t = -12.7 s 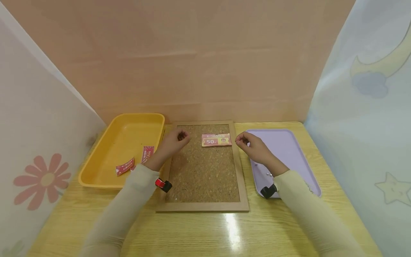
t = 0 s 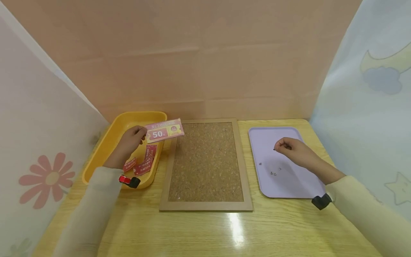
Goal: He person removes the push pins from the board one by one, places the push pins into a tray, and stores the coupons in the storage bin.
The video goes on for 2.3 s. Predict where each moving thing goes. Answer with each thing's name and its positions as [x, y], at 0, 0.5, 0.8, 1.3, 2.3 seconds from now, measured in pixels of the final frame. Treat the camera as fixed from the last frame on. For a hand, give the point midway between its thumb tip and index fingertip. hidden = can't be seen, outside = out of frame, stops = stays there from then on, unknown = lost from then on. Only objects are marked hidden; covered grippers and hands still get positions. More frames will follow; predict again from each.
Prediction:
large pink and yellow 50 coupon: [164, 131] [143, 134] [136, 138] [130, 142] [131, 149]
metal push pin: [274, 150] [277, 152] [277, 154] [273, 160] [275, 165]
left hand: [147, 130] [124, 136] [118, 141] [114, 147] [118, 153]
right hand: [280, 149] [284, 151] [284, 154] [280, 160] [281, 164]

